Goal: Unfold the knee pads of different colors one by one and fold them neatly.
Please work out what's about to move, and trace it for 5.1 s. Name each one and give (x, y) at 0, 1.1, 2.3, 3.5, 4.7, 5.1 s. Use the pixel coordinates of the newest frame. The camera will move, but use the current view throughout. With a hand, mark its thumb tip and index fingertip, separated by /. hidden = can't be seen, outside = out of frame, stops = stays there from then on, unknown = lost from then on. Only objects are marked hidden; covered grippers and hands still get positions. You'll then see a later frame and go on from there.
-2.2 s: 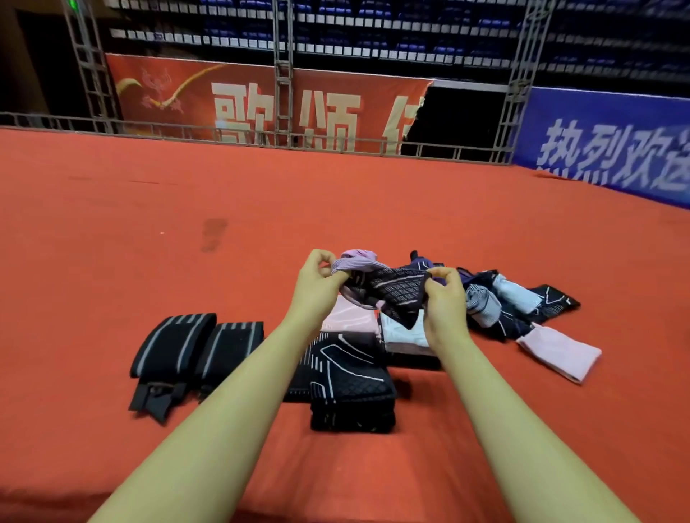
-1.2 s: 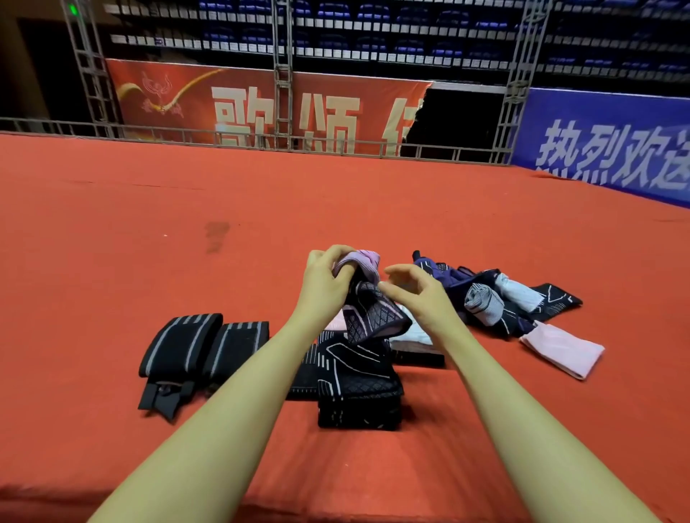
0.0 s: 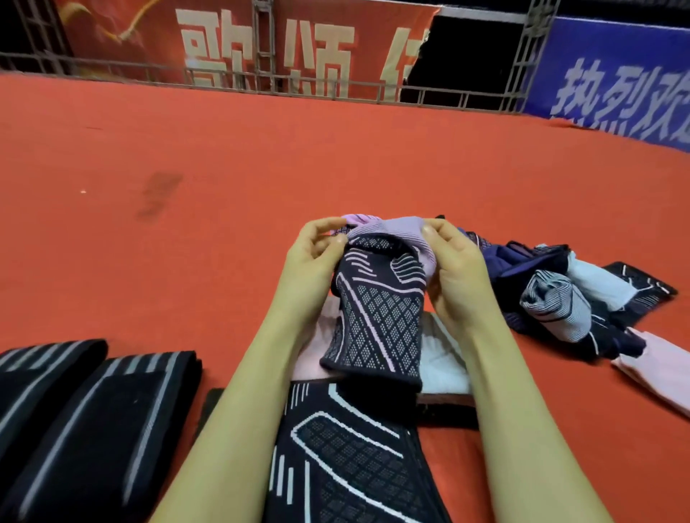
black knee pad with lilac pattern and lining: (381, 297) (370, 284) (375, 279) (365, 259) (399, 289) (399, 288)
left hand: (345, 238)/(351, 229) (335, 260)/(348, 257) (341, 279)/(337, 275) (330, 245)/(321, 237) (335, 267)/(345, 249) (287, 119)/(323, 79)
right hand: (414, 225)/(409, 229) (390, 286)/(366, 271) (395, 288)/(391, 257) (407, 249)/(392, 232) (459, 247)/(415, 208) (436, 244)/(419, 213)

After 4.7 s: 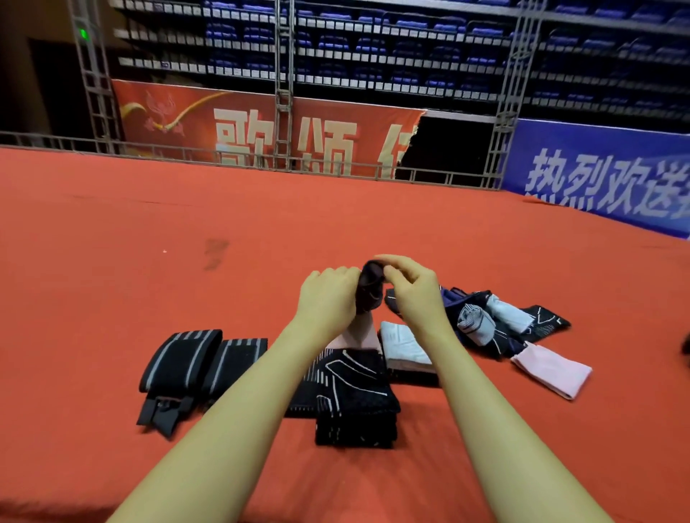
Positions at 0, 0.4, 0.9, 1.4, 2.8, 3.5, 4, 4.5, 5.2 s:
black knee pad with lilac pattern and lining: (369, 288) (367, 286) (380, 340) (351, 374) (354, 353) (394, 374) (409, 352) (422, 393) (421, 404)
left hand: (347, 281)/(351, 275) (337, 238)/(346, 226) (348, 285)/(345, 250) (313, 338)/(306, 323) (330, 331)/(333, 324) (374, 362)/(375, 345) (393, 350)/(398, 325) (415, 400)/(407, 374) (419, 410)/(409, 389)
right hand: (386, 273)/(372, 261) (380, 273)/(374, 263) (377, 281)/(376, 285) (329, 355)/(328, 344) (362, 342)/(372, 352) (412, 377)/(420, 393) (431, 360)/(436, 346) (451, 387)/(449, 375) (438, 394)/(457, 377)

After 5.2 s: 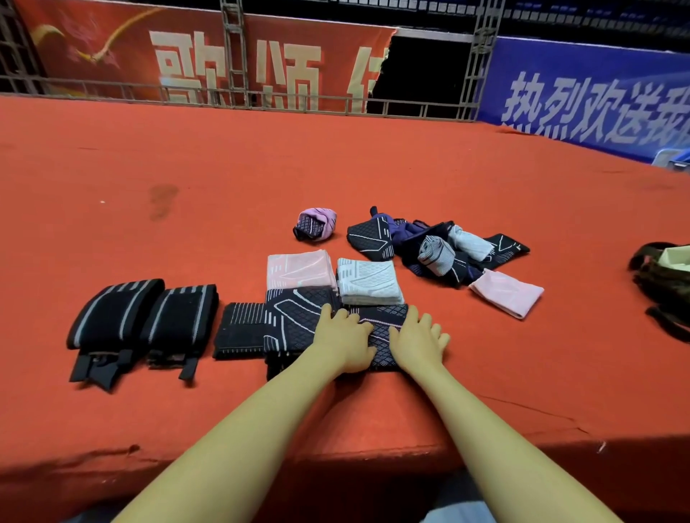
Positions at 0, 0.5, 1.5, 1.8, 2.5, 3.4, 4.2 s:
light pink knee pad: (507, 293) (507, 293) (507, 293) (508, 283) (468, 247) (367, 309) (388, 317)
left hand: (374, 342)/(366, 324) (372, 341)/(367, 318) (452, 288)/(459, 280) (468, 287)/(478, 274) (437, 231)/(447, 227) (334, 288)/(335, 282) (367, 298)/(375, 292)
right hand: (394, 326)/(413, 309) (387, 329)/(399, 297) (489, 300)/(491, 285) (493, 292)/(492, 293) (483, 264)/(473, 249) (361, 332)/(361, 305) (407, 304)/(411, 322)

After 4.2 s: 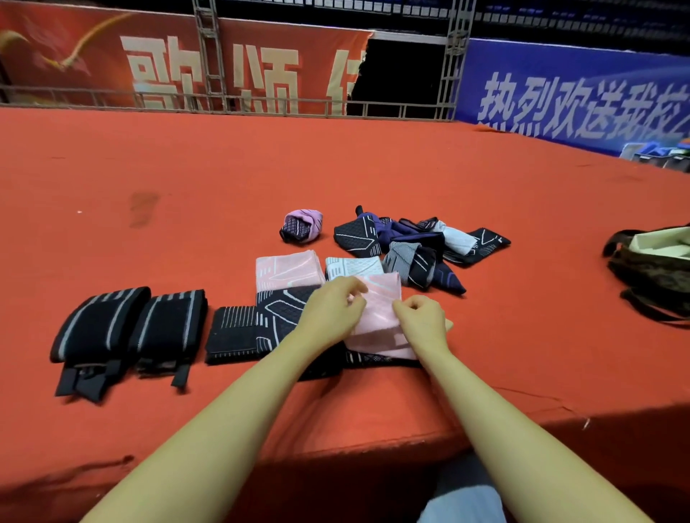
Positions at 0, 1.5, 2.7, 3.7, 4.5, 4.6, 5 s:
light pink knee pad: (379, 315) (384, 323) (379, 335) stops
black knee pad with grey lining: (410, 264) (410, 264) (410, 264) (414, 266) (378, 260) (368, 264) (361, 270)
left hand: (359, 297)/(366, 291) (363, 308)/(353, 303) (368, 324)/(356, 313) (408, 261)/(408, 241) (360, 240)/(374, 226) (348, 246)/(367, 230) (332, 257)/(348, 250)
right hand: (397, 301)/(403, 318) (399, 303)/(393, 296) (388, 319)/(377, 308) (426, 255)/(420, 252) (385, 263)/(398, 251) (370, 266)/(382, 252) (377, 273)/(374, 264)

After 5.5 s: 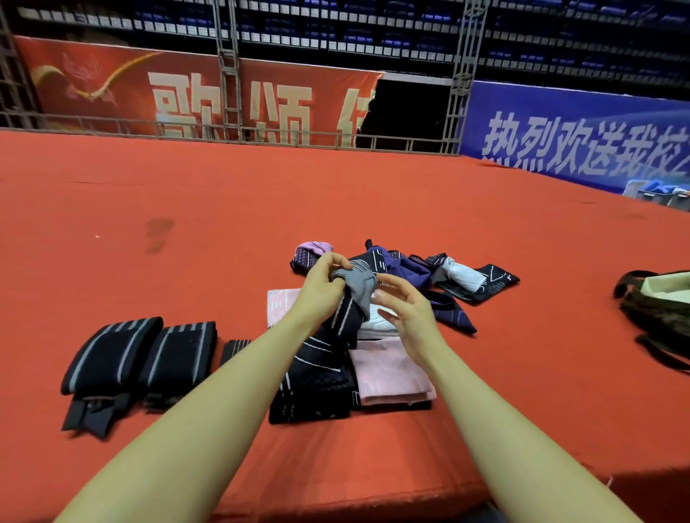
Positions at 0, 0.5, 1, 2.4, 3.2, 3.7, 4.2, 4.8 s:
black knee pad with grey lining: (351, 300) (381, 303) (367, 302) (364, 291) (337, 325) (339, 315) (342, 315) (352, 328)
left hand: (334, 282)/(351, 269) (358, 282)/(371, 281) (387, 285)/(355, 267) (378, 303)/(337, 267) (320, 289)/(325, 291) (313, 291)/(319, 287) (302, 318)/(312, 300) (357, 319)/(355, 320)
right hand: (372, 297)/(374, 280) (391, 285)/(385, 272) (396, 260)/(381, 272) (403, 271)/(394, 273) (360, 326)/(342, 306) (373, 326)/(365, 315) (377, 317)/(382, 309) (378, 334)/(375, 322)

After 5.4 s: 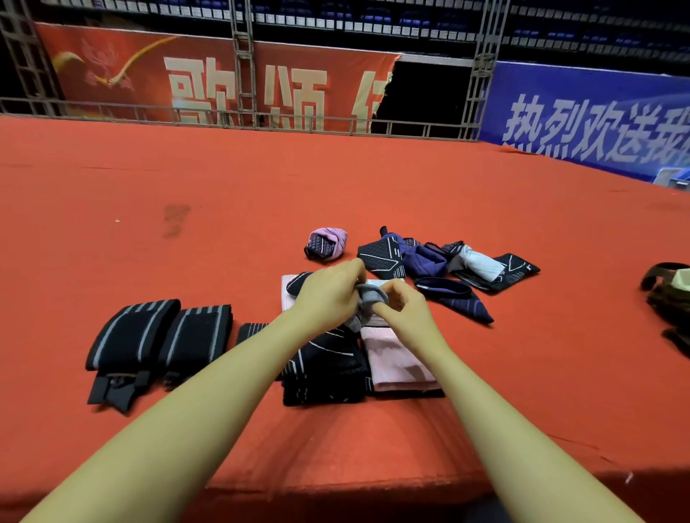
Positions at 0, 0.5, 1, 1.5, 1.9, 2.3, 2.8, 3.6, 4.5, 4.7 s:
black knee pad with grey lining: (361, 301) (364, 297) (356, 287) (367, 286) (368, 265) (388, 246) (393, 266) (394, 277) (359, 328) (364, 326)
left hand: (351, 286)/(358, 276) (314, 308)/(336, 269) (327, 264)/(336, 242) (336, 278)/(343, 261) (337, 251)/(341, 239) (375, 250)/(371, 239) (380, 192)/(372, 202) (364, 218)/(361, 231) (337, 280)/(335, 262) (359, 289)/(356, 267)
right hand: (372, 307)/(377, 302) (387, 288)/(398, 297) (353, 314)/(361, 294) (379, 292)/(394, 294) (385, 260)/(394, 257) (410, 228)/(398, 213) (410, 220)/(433, 196) (403, 259)/(398, 257) (363, 327)/(369, 320) (372, 312)/(372, 322)

